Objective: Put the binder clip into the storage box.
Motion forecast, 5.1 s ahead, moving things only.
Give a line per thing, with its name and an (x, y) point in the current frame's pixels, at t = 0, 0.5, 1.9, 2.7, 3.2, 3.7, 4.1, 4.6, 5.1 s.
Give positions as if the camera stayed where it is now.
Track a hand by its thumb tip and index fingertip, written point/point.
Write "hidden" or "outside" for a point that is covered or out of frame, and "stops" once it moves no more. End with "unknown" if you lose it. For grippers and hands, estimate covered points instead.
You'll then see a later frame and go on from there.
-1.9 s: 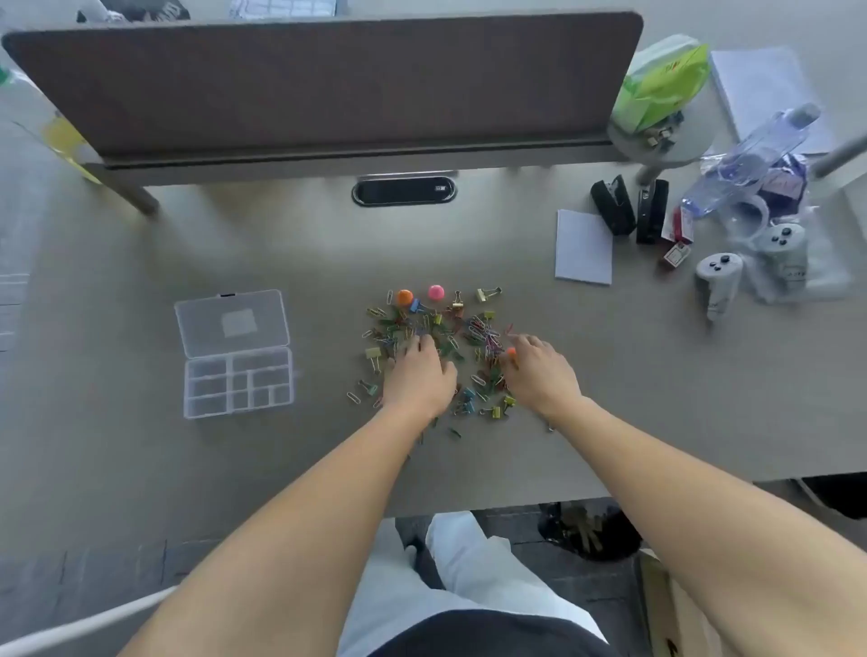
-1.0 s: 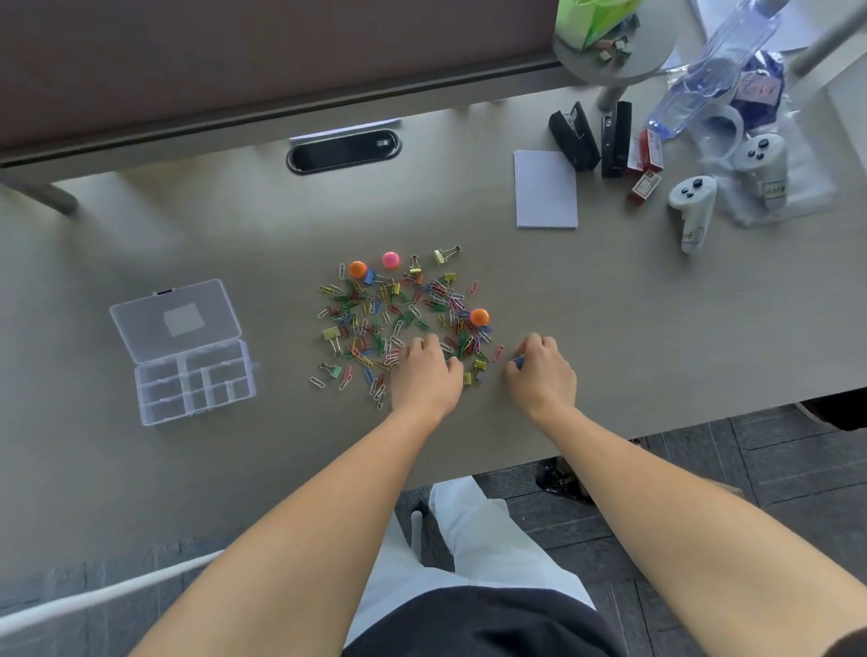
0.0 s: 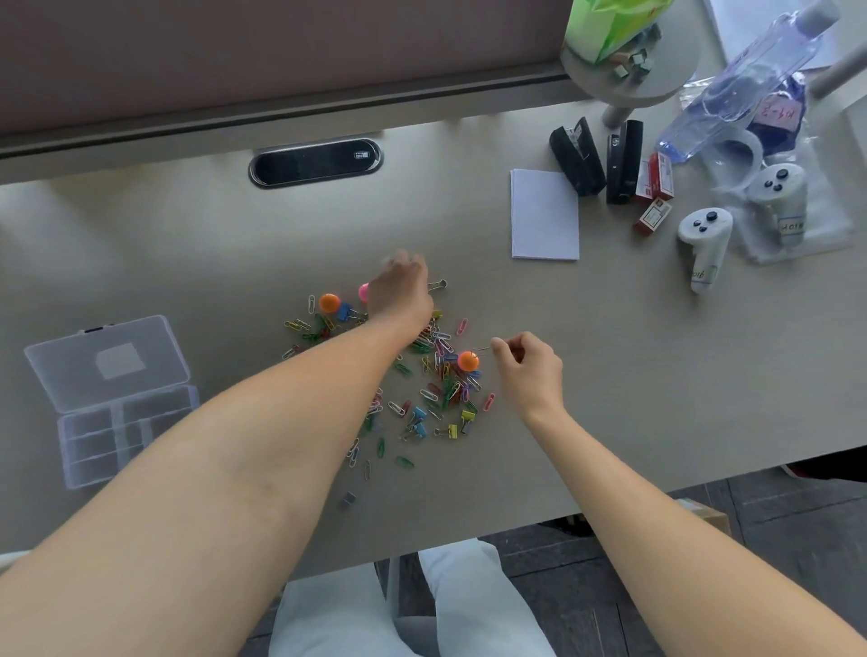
clear plastic storage box: (115, 401) (115, 401) (115, 401) (162, 475) (171, 495) (179, 485) stops
yellow binder clip: (433, 286) hidden (199, 455) (253, 507) (181, 527) (183, 513) (201, 504) (231, 490) (231, 490)
blue binder clip: (492, 348) hidden (254, 386) (258, 481) (238, 505) (241, 494) (249, 492) stops
left hand: (411, 289)/(414, 276) (399, 304)/(384, 295) (194, 469)/(183, 456) (239, 533)/(239, 512) (179, 554)/(156, 540) (177, 540)/(166, 532) (190, 531)/(186, 525) (220, 521)/(222, 506) (226, 532)/(226, 508)
right hand: (498, 339)/(501, 358) (489, 342)/(490, 361) (246, 392)/(251, 399) (257, 488)/(258, 487) (227, 504)/(237, 506) (239, 493)/(242, 495) (249, 490)/(256, 489) (274, 490)/(271, 498) (295, 493)/(287, 497)

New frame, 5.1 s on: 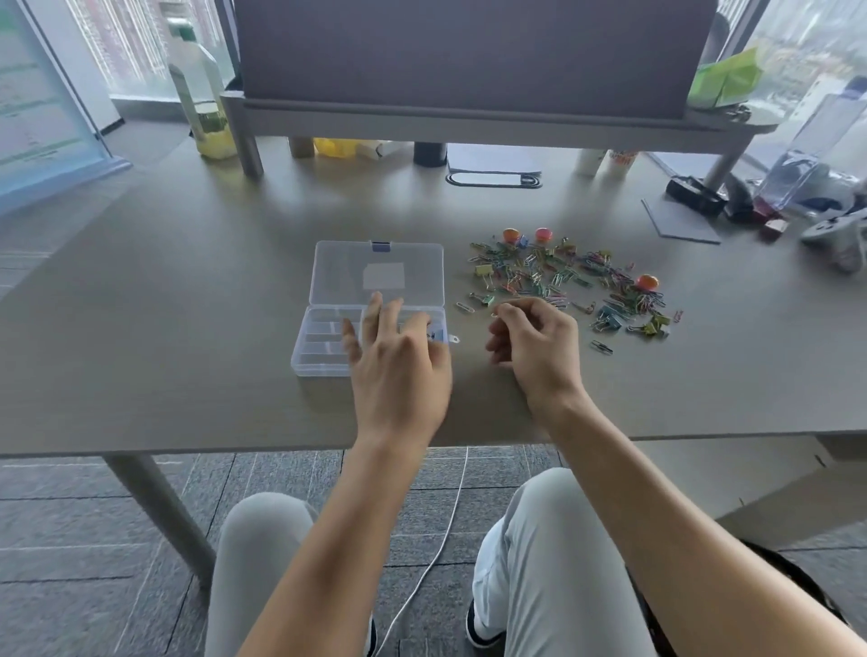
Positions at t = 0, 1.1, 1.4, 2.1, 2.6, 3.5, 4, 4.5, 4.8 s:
yellow binder clip: (484, 271) hidden hidden (488, 222) (476, 213) (375, 308) (376, 311) (376, 319) (395, 330)
blue binder clip: (523, 244) (523, 244) (523, 244) (531, 232) (537, 222) (468, 322) (434, 329) stops
left hand: (424, 341)/(423, 327) (492, 259)/(493, 258) (518, 231)/(502, 244) (481, 224)/(491, 220) (480, 220)/(481, 208) (378, 306)/(377, 290) (368, 315)/(371, 308) (369, 323)/(372, 314) (386, 332)/(389, 324)
right hand: (507, 312)/(496, 319) (609, 274)/(604, 288) (605, 260)/(601, 275) (521, 241)/(524, 242) (525, 230)/(534, 223) (468, 316)/(478, 312) (431, 318)/(441, 323) (431, 327)/(442, 327) (451, 309)/(457, 322)

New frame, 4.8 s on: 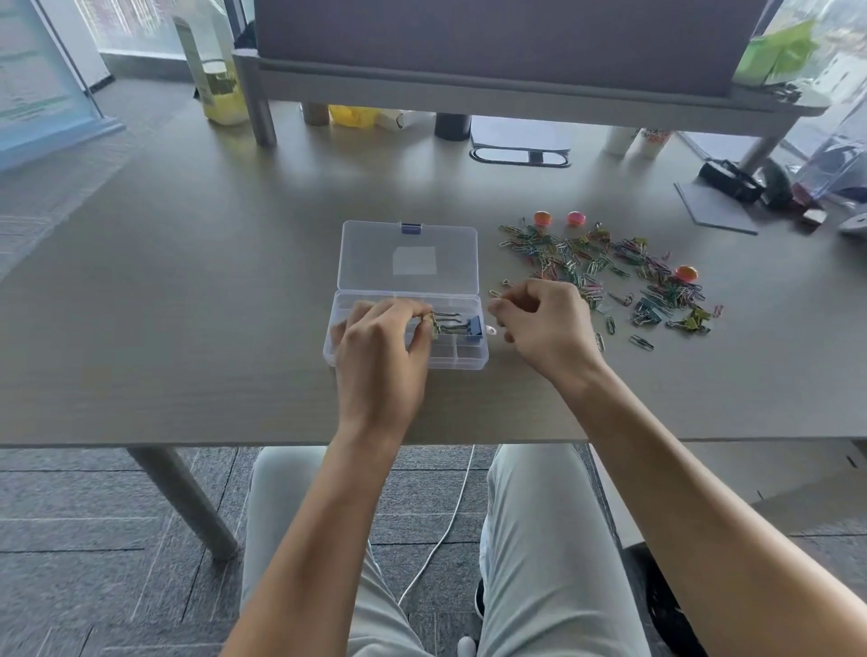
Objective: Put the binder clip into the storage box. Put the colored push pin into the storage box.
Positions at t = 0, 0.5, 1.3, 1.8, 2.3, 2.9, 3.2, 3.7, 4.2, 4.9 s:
yellow binder clip: (429, 320) (452, 320) (444, 322) stops
round orange push pin: (542, 218) (542, 218) (542, 218) (542, 218) (542, 218) (546, 216) (548, 214) (539, 194) (525, 199) (402, 284)
round orange push pin: (687, 274) (687, 274) (687, 274) (687, 274) (689, 271) (638, 215) (598, 202) (574, 208) (567, 204) (464, 279)
left hand: (423, 323)/(426, 314) (435, 347)/(450, 318) (454, 351)/(460, 334) (571, 274)/(558, 273) (642, 241)/(621, 242) (557, 209)/(544, 200) (548, 213)/(534, 212) (534, 191)/(524, 193) (517, 196)/(512, 198) (399, 289)/(403, 280)
right hand: (489, 299)/(495, 313) (513, 303)/(515, 321) (536, 324)/(541, 336) (628, 317)/(627, 325) (687, 266)/(699, 267) (632, 220)/(639, 217) (589, 206)/(595, 199) (574, 215)/(575, 205) (564, 215)/(566, 200) (459, 293)/(460, 278)

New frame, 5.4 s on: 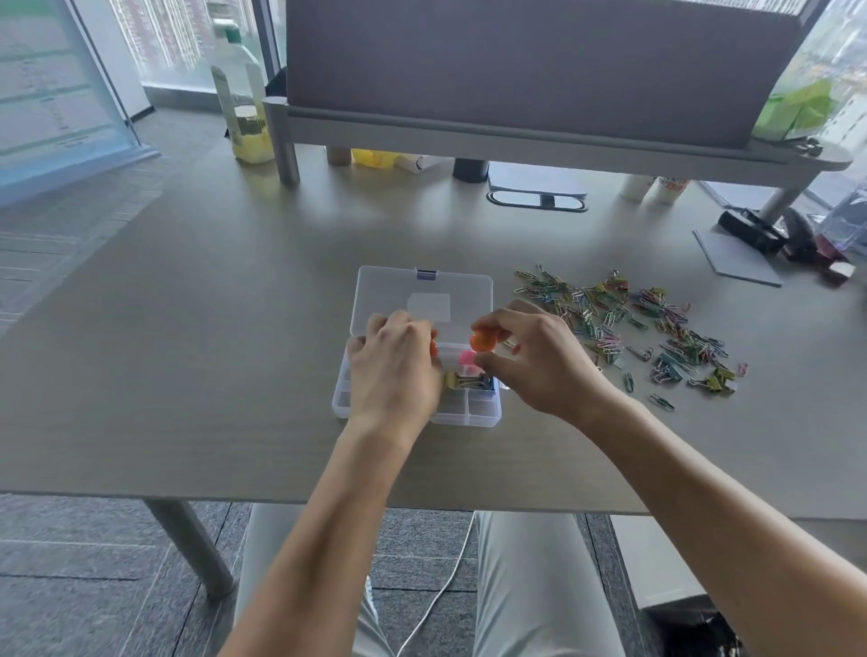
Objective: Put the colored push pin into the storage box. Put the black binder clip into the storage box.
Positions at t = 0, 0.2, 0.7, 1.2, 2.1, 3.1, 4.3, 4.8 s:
round orange push pin: (482, 340) (485, 341) (449, 356) stops
bunch of gray staple pieces: hidden hidden hidden hidden hidden hidden (677, 397) (662, 383)
left hand: (422, 349)/(430, 335) (426, 346)/(430, 323) (397, 358)/(401, 329) (428, 370)/(428, 350) (608, 383)/(582, 365) (606, 403)/(608, 381) (670, 379)/(707, 383) (660, 366)/(690, 365)
right hand: (470, 354)/(472, 329) (470, 354)/(474, 330) (456, 362)/(453, 340) (486, 356)/(473, 346) (666, 397)/(664, 389) (627, 355)/(630, 357) (774, 375)/(762, 390) (726, 377)/(733, 377)

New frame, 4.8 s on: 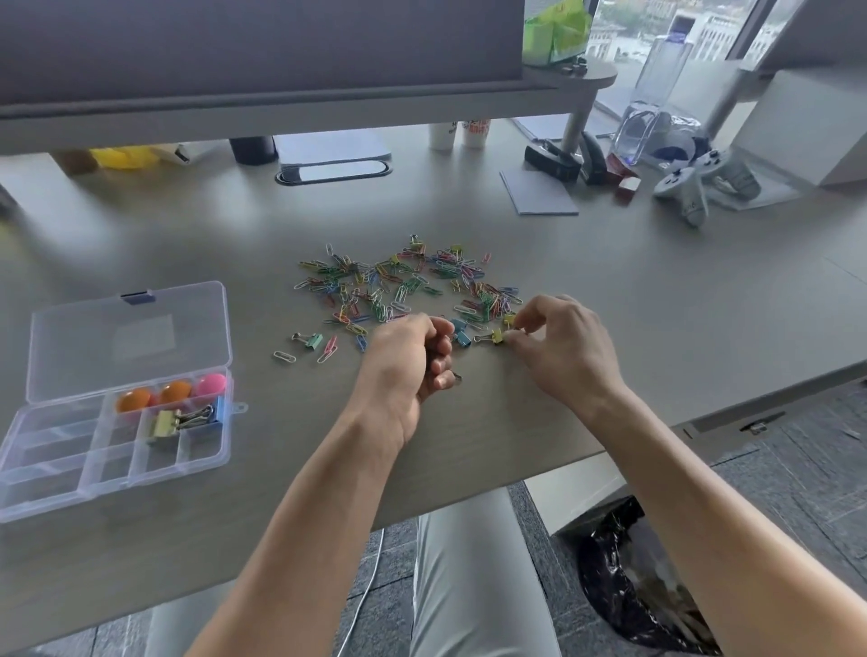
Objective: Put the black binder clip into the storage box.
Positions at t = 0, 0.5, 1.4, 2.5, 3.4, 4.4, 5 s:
left hand: (429, 340)/(450, 333) (360, 305)/(385, 313) (342, 261)/(348, 251) (326, 239)/(329, 249) (304, 281)/(318, 294) (398, 317)/(400, 317) (426, 317)/(429, 309)
right hand: (508, 329)/(515, 326) (488, 282)/(471, 306) (427, 239)/(424, 268) (415, 238)/(409, 266) (390, 263)/(381, 288) (496, 297)/(495, 284) (501, 308)/(494, 305)

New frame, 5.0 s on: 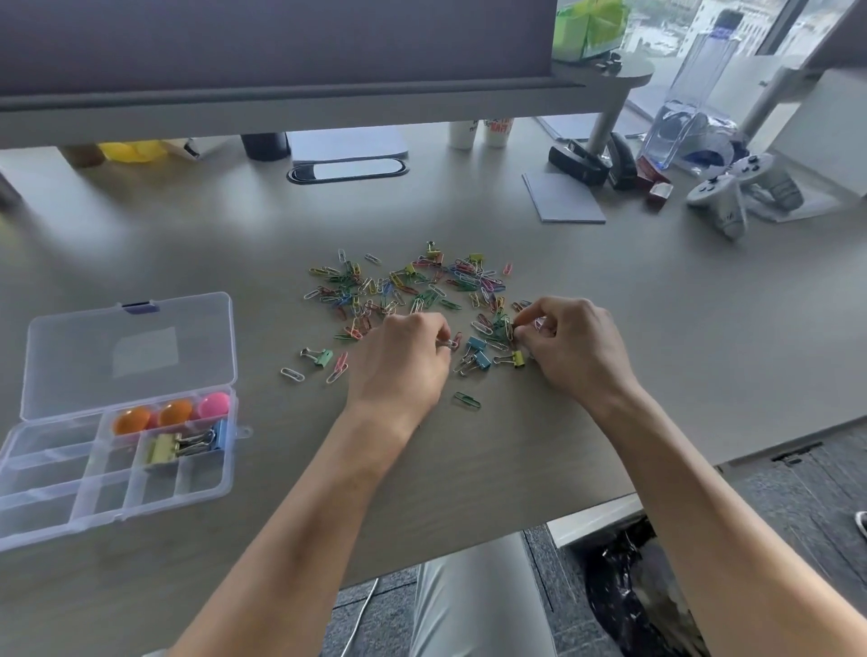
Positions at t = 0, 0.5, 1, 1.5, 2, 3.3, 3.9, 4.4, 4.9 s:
bunch of gray staple pieces: hidden hidden hidden hidden hidden (33, 449) (51, 448) (107, 469) (107, 469)
bunch of gray staple pieces: hidden hidden hidden hidden hidden (215, 379) (205, 381) (202, 383) (118, 410)
left hand: (444, 337)/(447, 328) (428, 313)/(426, 307) (404, 290)/(398, 284) (343, 299)/(354, 311) (328, 336)/(329, 342) outside outside/(61, 386) outside/(65, 377) outside
right hand: (524, 328)/(516, 324) (493, 282)/(480, 263) (483, 270)/(468, 262) (441, 270)/(429, 274) (403, 293)/(380, 283) (210, 323)/(163, 351) (196, 325)/(156, 353) (194, 326)/(152, 356) (93, 346)/(49, 388)

